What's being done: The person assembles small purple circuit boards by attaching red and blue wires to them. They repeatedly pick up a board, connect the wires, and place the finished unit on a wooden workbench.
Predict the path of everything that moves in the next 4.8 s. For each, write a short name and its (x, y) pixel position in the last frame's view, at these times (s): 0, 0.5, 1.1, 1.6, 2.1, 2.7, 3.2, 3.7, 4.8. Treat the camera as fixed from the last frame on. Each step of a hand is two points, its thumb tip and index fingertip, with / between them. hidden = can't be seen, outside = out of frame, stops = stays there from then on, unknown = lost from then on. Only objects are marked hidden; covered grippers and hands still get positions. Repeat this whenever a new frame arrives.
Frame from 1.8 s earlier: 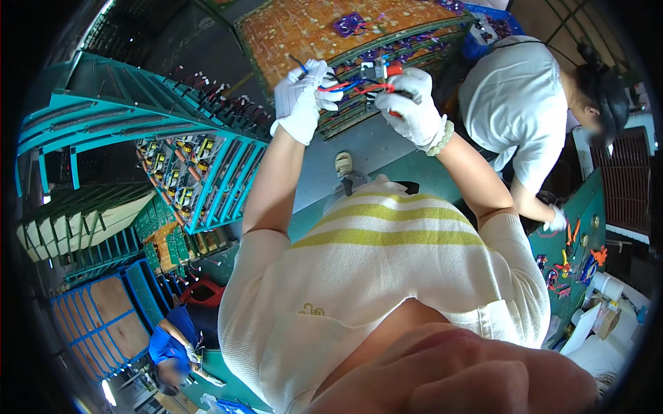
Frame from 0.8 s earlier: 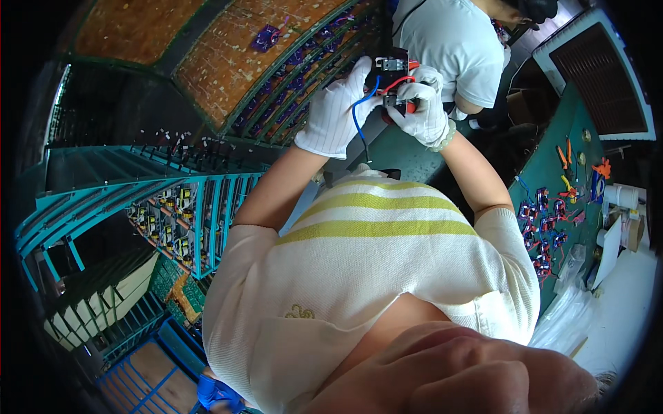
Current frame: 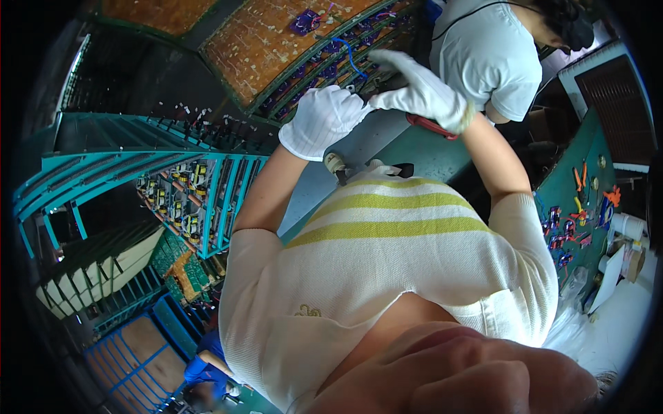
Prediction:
purple circuit board with red and blue wires: (377, 79) (362, 79) (355, 90) (372, 75) (367, 73) (359, 79) (338, 76) (337, 84) (351, 71)
left hand: (365, 106)/(349, 113) (336, 113)/(313, 124) (344, 69)/(356, 63) (369, 63)/(342, 56) (346, 50)/(348, 65) (327, 60)/(338, 71) (316, 62)/(330, 75) (320, 75)/(321, 77) (348, 76)/(349, 68)
right hand: (377, 102)/(375, 56) (382, 45)/(375, 47) (342, 84)/(334, 77) (399, 42)/(389, 49) (403, 39)/(388, 43) (374, 48)/(370, 50) (352, 63)/(363, 70) (358, 65)/(353, 57) (383, 126)/(380, 117)

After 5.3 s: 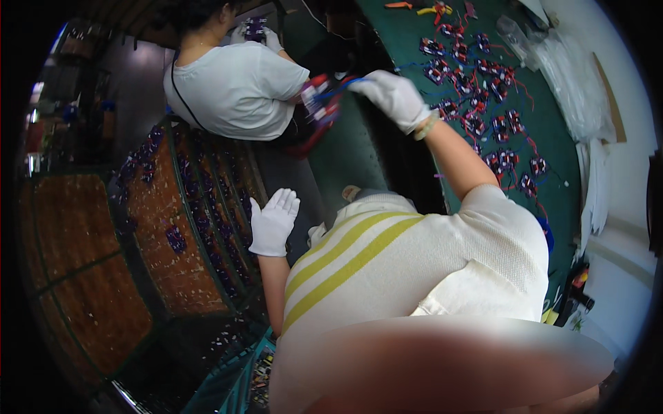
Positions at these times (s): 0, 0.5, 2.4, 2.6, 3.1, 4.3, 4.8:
purple circuit board with red and blue wires: (176, 240) (176, 240) (188, 256) (206, 304) (229, 297) (277, 291) (257, 304)
left hand: (251, 200)/(280, 189) (269, 252)/(265, 242) (232, 339)/(235, 336) (205, 313)/(196, 317) (225, 307)/(217, 313) (264, 280)/(254, 283) (237, 297)/(233, 296)
right hand: (364, 94)/(351, 89) (410, 28)/(409, 16) (180, 261)/(185, 262) (202, 297)/(203, 299) (205, 299)/(204, 287) (245, 277)/(241, 282) (282, 258)/(279, 269)

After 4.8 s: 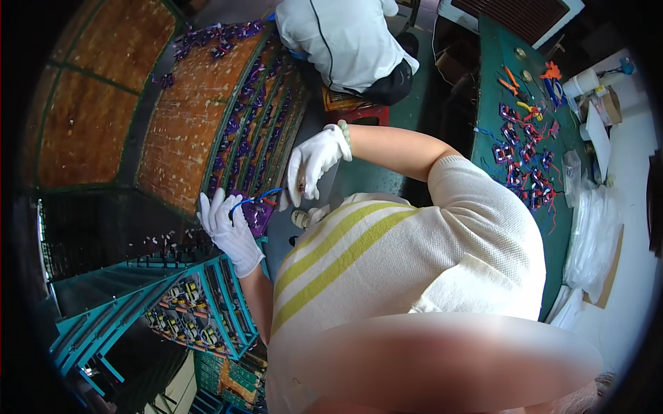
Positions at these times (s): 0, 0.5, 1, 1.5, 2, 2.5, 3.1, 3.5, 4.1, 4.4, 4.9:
purple circuit board with red and blue wires: (255, 216) (274, 181) (248, 278) (237, 326) (269, 396) (336, 406) (341, 393) (336, 405) (328, 406) outside outside
left hand: (234, 199)/(231, 195) (251, 194)/(247, 193) (214, 301)/(213, 296) (214, 355)/(213, 344) (287, 403)/(277, 393) (323, 409)/(345, 409) (356, 395)/(347, 397) (348, 405)/(341, 404) (337, 408)/(333, 407) outside outside
right hand: (312, 192)/(298, 201) (269, 169)/(244, 150) (269, 257)/(256, 260) (246, 325)/(250, 317) (277, 398)/(279, 393) (325, 394)/(324, 390) (329, 394)/(328, 390) (318, 405)/(326, 407) (313, 402)/(310, 402) (312, 408)/(312, 406) outside

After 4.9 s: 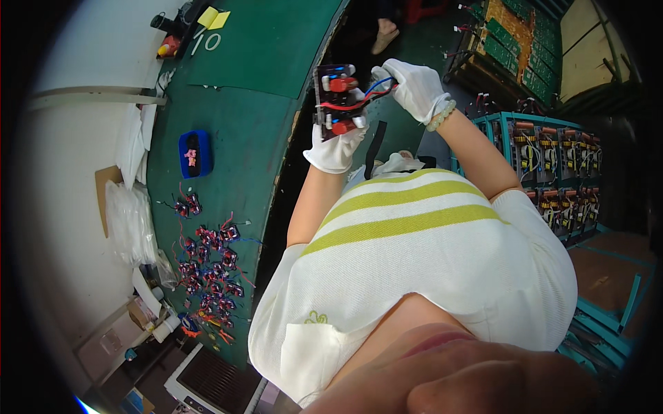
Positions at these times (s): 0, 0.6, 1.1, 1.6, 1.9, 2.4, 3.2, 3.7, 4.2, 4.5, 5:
purple circuit board with red and blue wires: (338, 101) (370, 97) (436, 123) (491, 225) (480, 255) (449, 280) (437, 318) (441, 334) (435, 347) (431, 334) (378, 344)
left hand: (315, 88)/(345, 75) (360, 91)/(371, 82) (435, 145)/(432, 97) (474, 241)/(488, 205) (478, 253)/(488, 226) (454, 270)/(465, 257) (447, 314)/(460, 307) (435, 340)/(457, 322) (437, 343)/(450, 340) (441, 327)/(442, 331) (398, 331)/(385, 326)
right hand: (381, 84)/(387, 76) (391, 107)/(391, 108) (449, 146)/(466, 133) (493, 231)/(499, 235) (477, 259)/(488, 263) (466, 288)/(474, 282) (456, 326)/(460, 317) (447, 346)/(453, 341) (437, 354)/(447, 347) (411, 327)/(418, 318) (343, 348)/(350, 340)

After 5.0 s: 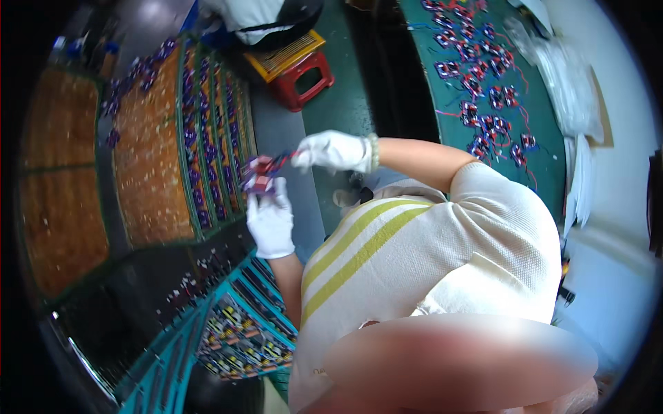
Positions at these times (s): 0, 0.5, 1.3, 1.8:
purple circuit board with red and blue wires: (259, 174) (479, 42) hidden hidden
left hand: (251, 198)/(266, 182) (248, 146)/(260, 138) (268, 118)/(271, 113) (199, 128)/(208, 117)
right hand: (303, 158)/(298, 163) (487, 42)/(476, 44) (428, 28)/(430, 30) (428, 16)/(444, 20)

